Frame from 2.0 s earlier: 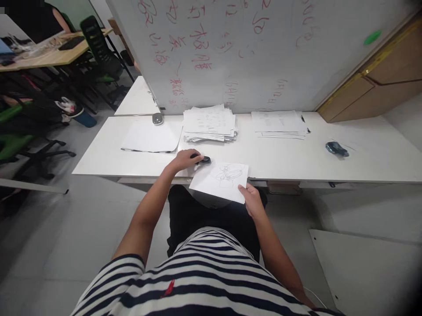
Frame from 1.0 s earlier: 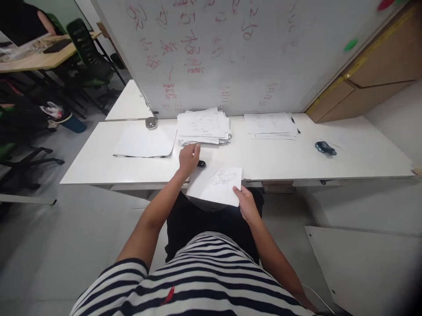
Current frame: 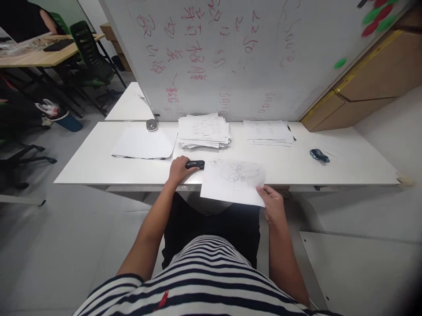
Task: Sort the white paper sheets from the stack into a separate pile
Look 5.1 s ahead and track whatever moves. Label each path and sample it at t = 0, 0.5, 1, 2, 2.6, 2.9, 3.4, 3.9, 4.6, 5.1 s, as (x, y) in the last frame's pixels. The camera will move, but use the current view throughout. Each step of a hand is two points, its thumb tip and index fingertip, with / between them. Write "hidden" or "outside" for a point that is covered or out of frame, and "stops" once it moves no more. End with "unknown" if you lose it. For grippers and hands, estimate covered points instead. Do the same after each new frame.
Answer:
black stapler: (193, 164) (195, 163) (197, 160) (193, 154) (194, 156) (192, 158) (192, 160) (192, 160) (188, 157) (191, 153)
white sheets with a sketch: (233, 182) (235, 182) (291, 129) (264, 127) stops
white sheets with dense text: (203, 128) (203, 128) (203, 128) (203, 128) (203, 128) (203, 128) (203, 128) (201, 130) (211, 120) (218, 168)
left hand: (198, 168)/(190, 164) (197, 167)/(189, 164) (196, 166)/(188, 164) (196, 164)/(189, 163) (195, 164)/(188, 162) (195, 164)/(188, 162) (195, 165)/(188, 162) (194, 165)/(188, 162) (192, 160)/(184, 155) (204, 157)/(200, 157)
right hand: (257, 186)/(256, 186) (259, 188)/(257, 188) (301, 131)/(301, 132) (254, 143)/(264, 138) (255, 143)/(263, 138) (242, 143)/(244, 136) (214, 142)/(212, 140) (214, 141)/(213, 141) (225, 136)/(225, 142) (235, 172)/(239, 182)

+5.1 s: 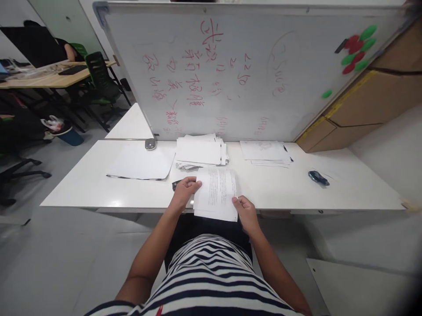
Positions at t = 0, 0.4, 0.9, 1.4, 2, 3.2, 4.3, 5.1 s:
black stapler: (177, 185) (177, 185) (177, 185) (177, 185) (177, 185) (186, 183) stops
white sheets with dense text: (216, 193) (221, 199) (230, 187) (222, 193) (220, 188) (229, 190) (220, 199) (211, 205)
left hand: (201, 182)/(197, 181) (208, 189)/(202, 195) (213, 188)/(209, 193) (210, 186)/(205, 175) (211, 189)/(207, 185) (201, 185)/(196, 174) (193, 186)/(192, 179) (200, 173)/(196, 176)
right hand: (233, 198)/(238, 208) (238, 203)/(236, 206) (248, 189)/(246, 185) (243, 186)/(234, 182) (251, 188)/(248, 178) (248, 201)/(245, 200) (239, 206)/(235, 202) (230, 210)/(226, 205)

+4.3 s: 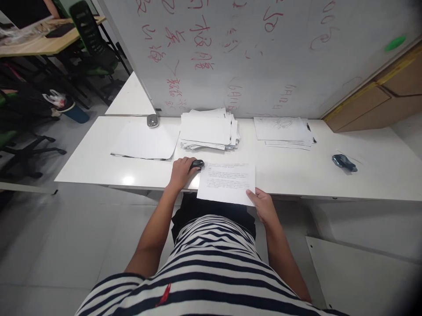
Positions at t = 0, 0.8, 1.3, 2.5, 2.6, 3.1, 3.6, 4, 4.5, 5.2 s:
white sheets with dense text: (227, 182) (217, 187) (218, 187) (249, 173) (247, 175) (268, 166) (279, 127) (279, 128) (282, 130) (282, 130)
left hand: (198, 167)/(196, 160) (206, 154)/(201, 157) (202, 153)/(201, 157) (200, 172)/(194, 165) (201, 172)/(193, 165) (201, 172)/(193, 164) (201, 169)/(193, 164) stops
right hand: (247, 190)/(243, 185) (237, 193)/(233, 188) (237, 194)/(233, 188) (273, 184)/(271, 180) (270, 184)/(269, 180) (290, 171)/(289, 171) (299, 124)/(295, 128) (287, 131)/(298, 120) (270, 136)/(272, 133) (239, 129)/(239, 122)

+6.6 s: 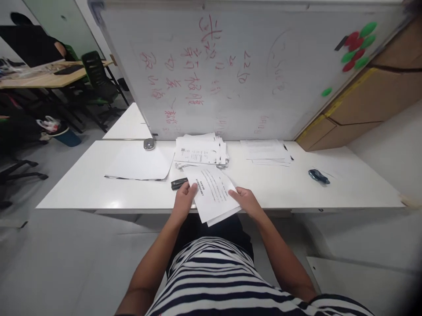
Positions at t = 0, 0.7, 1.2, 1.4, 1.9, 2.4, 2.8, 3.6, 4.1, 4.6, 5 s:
black stapler: (180, 183) (180, 183) (180, 183) (180, 183) (180, 183) (189, 181) stops
white sheets with a bold title: (214, 193) (228, 187) (227, 193) (231, 191) (225, 195) (227, 195) (220, 200) (215, 204) (214, 204) (222, 199) (236, 193)
left hand: (191, 184)/(195, 184) (209, 192)/(203, 188) (211, 198)/(199, 176) (216, 197)/(215, 189) (212, 195)/(213, 194) (191, 184)/(187, 177) (194, 187)/(191, 181) (202, 172)/(198, 179) (191, 170)/(192, 175) (186, 177)/(187, 176) (185, 178)/(186, 176)
right hand: (230, 190)/(234, 198) (236, 192)/(237, 188) (246, 195)/(240, 194) (245, 195)/(240, 190) (234, 203)/(231, 196) (240, 206)/(239, 210) (233, 210)/(234, 214) (229, 213)/(229, 217) (227, 212)/(228, 215) (238, 204)/(237, 207) (253, 201)/(252, 201)

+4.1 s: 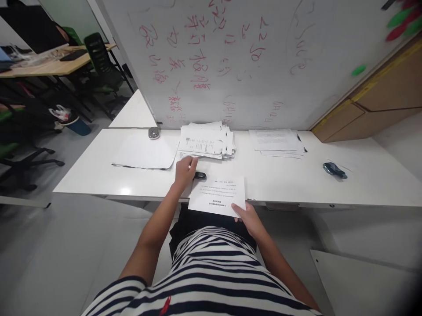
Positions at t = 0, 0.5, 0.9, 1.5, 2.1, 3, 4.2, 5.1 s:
white sheets with a bold title: (218, 195) (227, 190) (241, 185) (246, 183) (276, 137) (276, 141) stops
white sheets with printed tables: (203, 140) (203, 140) (203, 140) (203, 140) (203, 140) (203, 140) (203, 142) (206, 131)
left hand: (195, 159)/(196, 165) (190, 167)/(191, 166) (190, 167)/(190, 166) (200, 178)/(195, 173) (201, 176)/(193, 172) stops
right hand: (231, 203)/(232, 206) (243, 195)/(242, 198) (259, 193)/(258, 193) (261, 193)/(260, 192) (290, 140)/(292, 140) (220, 154)/(218, 148) (216, 153)/(215, 148) (224, 144)/(223, 151)

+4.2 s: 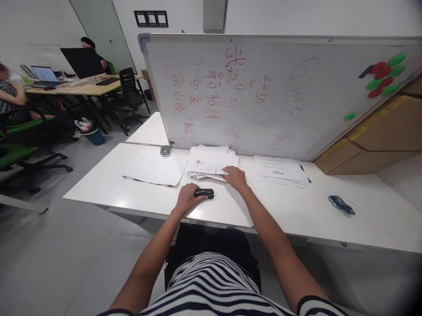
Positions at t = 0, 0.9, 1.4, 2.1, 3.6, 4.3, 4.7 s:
white sheets with printed tables: (211, 163) (215, 154) (226, 197) (238, 195) (225, 199) (229, 203) (230, 204)
left hand: (206, 197)/(199, 192) (205, 194)/(197, 191) (198, 191)/(211, 187) (226, 205)/(227, 200) (203, 195)/(201, 203) (206, 200)/(205, 198) (200, 192)/(203, 194)
right hand: (223, 174)/(222, 170) (231, 167)/(229, 174) (247, 207)/(241, 210) (257, 221)/(253, 213) (249, 211)/(245, 210) (252, 212)/(249, 211) (252, 216)/(249, 213)

